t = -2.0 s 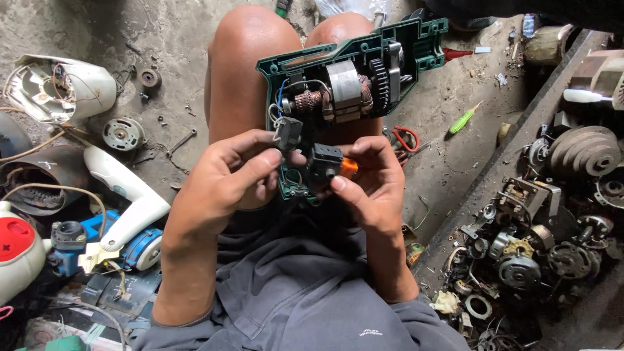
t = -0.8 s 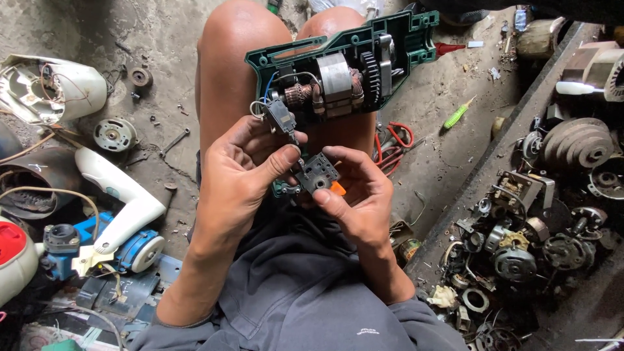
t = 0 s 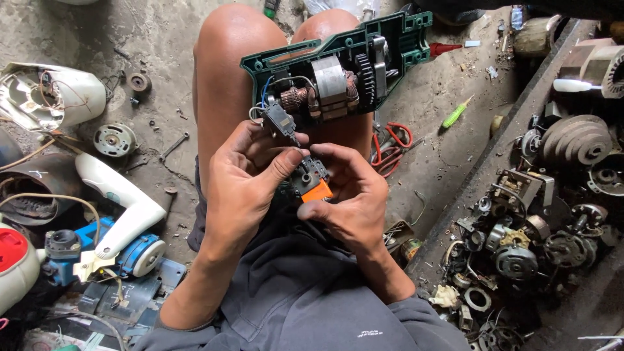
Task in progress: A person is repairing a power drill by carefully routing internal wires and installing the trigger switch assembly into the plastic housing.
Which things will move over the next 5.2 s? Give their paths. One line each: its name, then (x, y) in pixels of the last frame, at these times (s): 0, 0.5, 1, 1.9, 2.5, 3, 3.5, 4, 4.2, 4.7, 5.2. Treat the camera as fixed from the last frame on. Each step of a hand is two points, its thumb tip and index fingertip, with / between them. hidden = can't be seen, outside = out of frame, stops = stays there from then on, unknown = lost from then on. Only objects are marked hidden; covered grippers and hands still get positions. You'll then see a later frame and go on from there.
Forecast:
black trigger switch with orange button: (311, 180) (314, 180) (311, 176) (315, 180) (310, 181) (314, 181) (336, 182) (320, 183) (317, 175) (318, 179) (328, 171)
grey wired switch with black lever: (280, 121) (279, 121) (281, 121) (281, 121) (280, 131) (282, 130) (274, 137) (275, 148) (251, 153) (250, 150) (264, 146)
left hand: (298, 159)/(289, 124) (298, 161)/(288, 129) (302, 161)/(292, 131) (298, 161)/(293, 133) (310, 162)/(299, 135) (298, 170)/(288, 145) (273, 176)/(274, 148) (258, 193)/(260, 153) (228, 187)/(234, 161) (231, 185)/(229, 143) (255, 179)/(241, 139)
right hand: (298, 216)/(316, 150) (306, 208)/(320, 160) (339, 161)/(312, 161) (361, 145)/(314, 165) (331, 142)/(333, 182) (334, 147)/(338, 175) (377, 142)/(348, 173) (320, 152)/(301, 135) (316, 144)/(296, 129) (326, 168)/(319, 145) (333, 192)/(355, 119)

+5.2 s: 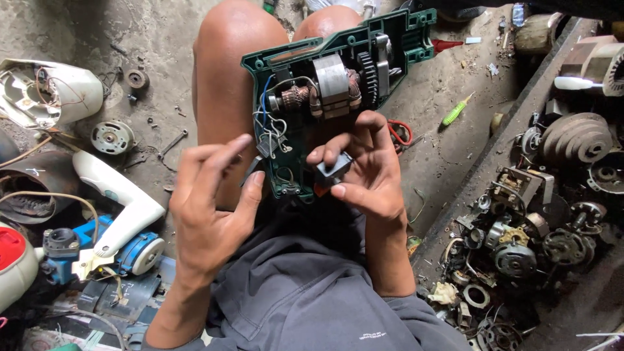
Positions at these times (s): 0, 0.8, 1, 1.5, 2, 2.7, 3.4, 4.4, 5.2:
green drill housing with exposed motor: (327, 84) (327, 84) (327, 84) (327, 84) (327, 84) (328, 82) (330, 73) (316, 67) (319, 66)
black trigger switch with orange button: (331, 171) (314, 208) (321, 211) (307, 200) (309, 155) (293, 148) (294, 143) (278, 131) (278, 135)
grey wired switch with black lever: (266, 146) (266, 146) (266, 146) (266, 146) (266, 146) (250, 136) (250, 127) (231, 103) (235, 106)
left hand: (258, 178)/(245, 138) (288, 220)/(282, 188) (295, 211)/(293, 181) (294, 217)/(280, 195) (252, 177)/(229, 166) (260, 151)/(239, 131) (230, 144)/(238, 134) (239, 128)/(254, 107) (263, 141)/(270, 106)
right hand: (336, 192)/(360, 118) (302, 230)/(335, 221) (289, 220)/(316, 193) (324, 206)/(342, 191) (322, 167)/(329, 161) (312, 152)/(317, 155) (315, 138)/(319, 137) (310, 124)/(303, 141) (302, 129)/(302, 140)

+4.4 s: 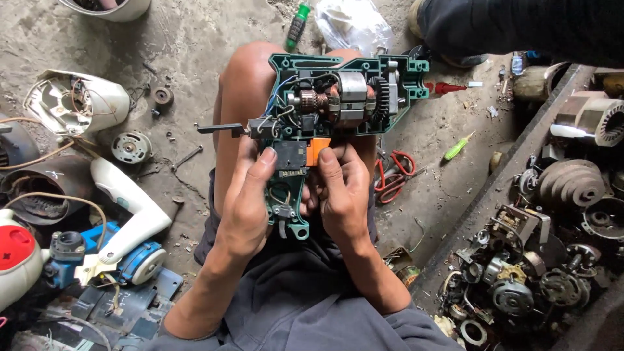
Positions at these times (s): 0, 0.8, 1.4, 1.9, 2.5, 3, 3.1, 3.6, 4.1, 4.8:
green drill housing with exposed motor: (341, 103) (345, 104) (344, 107) (345, 106) (348, 105) (350, 106) (349, 108) (352, 116) (351, 115) (347, 112)
black trigger switch with orange button: (298, 155) (299, 159) (302, 162) (304, 158) (303, 158) (299, 162) (298, 165) (301, 175) (300, 168) (298, 163)
grey wired switch with black lever: (259, 128) (265, 132) (266, 138) (264, 134) (266, 132) (268, 133) (267, 135) (274, 151) (273, 146) (264, 145)
left hand: (267, 151)/(279, 132) (287, 164)/(295, 133) (291, 161)/(282, 149) (279, 148)/(280, 134) (283, 153)/(282, 134) (280, 159)/(280, 144) (279, 160)/(279, 143) (283, 189)/(273, 121) (280, 195)/(281, 123) (263, 158)/(283, 142)
right hand: (329, 151)/(321, 165) (322, 154)/(320, 165) (326, 160)/(321, 169) (326, 154)/(322, 165) (323, 156)/(319, 164) (316, 161)/(316, 168) (316, 161)/(314, 171) (318, 175)/(317, 177) (321, 163)/(320, 171) (312, 174)/(316, 166)

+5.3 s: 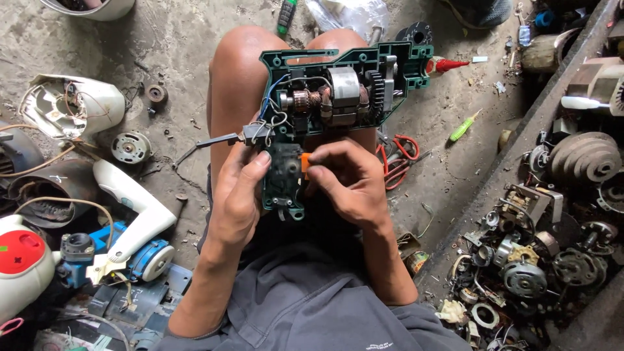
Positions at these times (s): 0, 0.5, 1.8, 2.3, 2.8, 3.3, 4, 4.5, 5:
green drill housing with exposed motor: (334, 98) (334, 98) (337, 93) (337, 89) (339, 88) (340, 88) (352, 95) (356, 95) (358, 92)
black trigger switch with orange button: (291, 164) (292, 160) (294, 149) (296, 146) (296, 144) (298, 144) (299, 177) (301, 184) (296, 153)
grey wired switch with black lever: (255, 134) (256, 134) (258, 129) (255, 123) (258, 124) (262, 127) (273, 141) (277, 144) (279, 137)
left hand: (269, 156)/(272, 119) (282, 162)/(273, 114) (290, 162)/(285, 121) (280, 149)/(282, 121) (281, 148)/(283, 121) (289, 149)/(280, 109) (258, 149)/(271, 105) (249, 153)/(275, 110) (268, 150)/(276, 105)
right hand: (306, 172)/(308, 161) (302, 159)/(310, 143) (316, 157)/(308, 153) (316, 150)/(309, 155) (314, 151)/(309, 154) (305, 159)/(308, 149) (317, 179)/(313, 175) (316, 184)/(310, 169) (304, 158)/(305, 140)

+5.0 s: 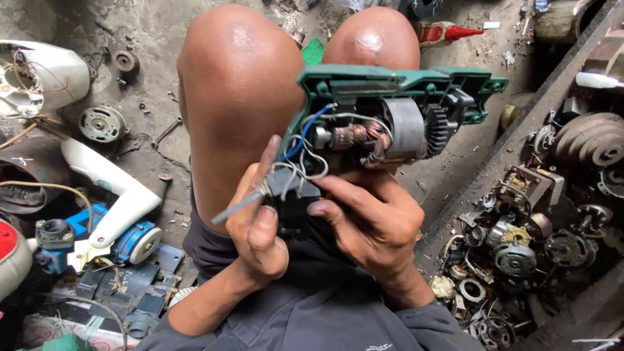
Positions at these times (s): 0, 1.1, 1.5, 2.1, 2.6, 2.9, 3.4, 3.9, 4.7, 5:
green drill housing with exposed motor: (384, 130) (391, 127) (391, 123) (382, 123) (383, 117) (371, 107) (377, 105) (371, 106) stops
black trigger switch with orange button: (302, 198) (321, 192) (327, 204) (311, 197) (321, 186) (317, 174) (325, 167) (319, 168) (322, 175) (315, 175)
grey wired switch with black lever: (283, 182) (297, 178) (305, 180) (289, 180) (281, 154) (274, 136) (284, 127) (274, 128) (279, 149) (276, 144)
left hand: (270, 206)/(277, 135) (310, 219)/(297, 154) (294, 239)/(299, 162) (300, 210)/(284, 157) (301, 184)/(296, 153) (292, 171)/(286, 133) (297, 160)/(304, 137) (289, 166)/(286, 131) (305, 176)/(292, 162) (301, 175)/(293, 154)
right hand: (313, 204)/(314, 181) (331, 200)/(354, 187) (345, 198)/(365, 190) (327, 201)/(347, 198) (345, 190)/(350, 172) (358, 190)/(360, 179) (355, 181)/(352, 174) (342, 198)/(351, 170) (335, 186)/(350, 171) (323, 192)/(339, 186)

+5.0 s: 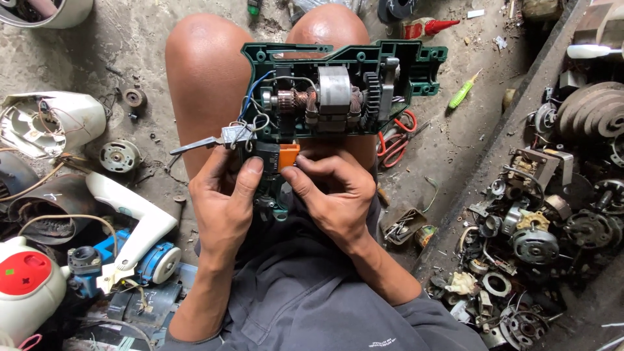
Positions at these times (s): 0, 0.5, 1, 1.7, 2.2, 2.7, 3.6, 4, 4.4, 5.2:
green drill housing with exposed motor: (328, 99) (320, 94) (332, 98) (320, 105) (291, 119) (291, 119) (291, 119) (291, 119) (291, 119) (300, 113)
black trigger switch with orange button: (276, 158) (275, 156) (286, 156) (309, 172) (295, 180) (292, 190) (303, 210) hidden hidden (326, 176)
grey wired switch with black lever: (237, 135) (234, 135) (246, 141) (229, 141) (225, 169) (227, 172) (244, 178) (244, 187) (231, 187) (255, 165)
left hand: (262, 158)/(256, 143) (260, 166)/(243, 132) (259, 167)/(255, 148) (195, 172)/(222, 147) (220, 186)/(214, 176) (221, 191)/(223, 168) (254, 197)/(240, 207) (241, 234)/(259, 218) (282, 234)/(291, 206) (249, 171)/(241, 160)
right hand: (286, 172)/(300, 166) (285, 166)/(299, 159) (298, 168)/(312, 155) (329, 173)/(322, 154) (306, 195)/(309, 162) (307, 200)/(297, 170) (270, 225)/(280, 197) (257, 210)/(255, 200) (267, 215)/(263, 187) (302, 162)/(303, 160)

